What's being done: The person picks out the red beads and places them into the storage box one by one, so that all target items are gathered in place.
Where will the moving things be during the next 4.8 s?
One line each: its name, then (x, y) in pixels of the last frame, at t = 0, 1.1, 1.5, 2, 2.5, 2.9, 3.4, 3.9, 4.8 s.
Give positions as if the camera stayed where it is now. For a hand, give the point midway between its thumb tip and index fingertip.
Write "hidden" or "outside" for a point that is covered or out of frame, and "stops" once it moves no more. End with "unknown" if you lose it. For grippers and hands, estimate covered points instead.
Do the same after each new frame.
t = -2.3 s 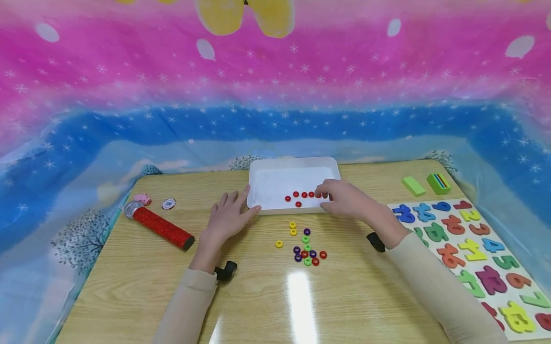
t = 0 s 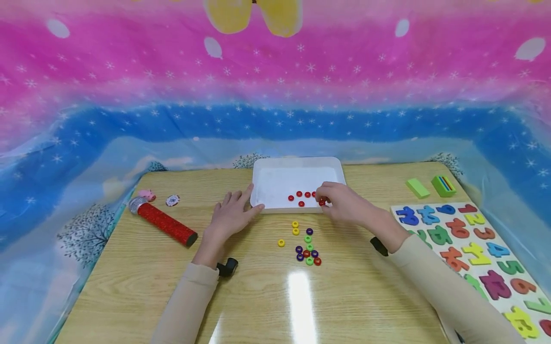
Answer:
red bead: (322, 203) (310, 185) stops
red bead: (318, 261) (318, 261) (318, 261) (318, 261) (318, 261) (318, 262) (320, 264) (322, 244) (303, 183)
right hand: (321, 206) (312, 187) (310, 188) (312, 193) (322, 244) (319, 266) (318, 267) (321, 248) (304, 188)

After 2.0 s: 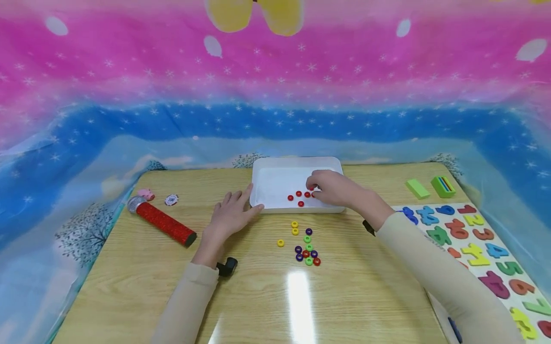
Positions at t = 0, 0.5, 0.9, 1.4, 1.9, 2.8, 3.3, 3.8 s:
red bead: (317, 262) (317, 262) (318, 262) (319, 264) (322, 245) (303, 183) stops
right hand: (312, 193) (321, 244) (319, 266) (317, 267) (321, 248) (304, 188) (303, 192) (308, 228)

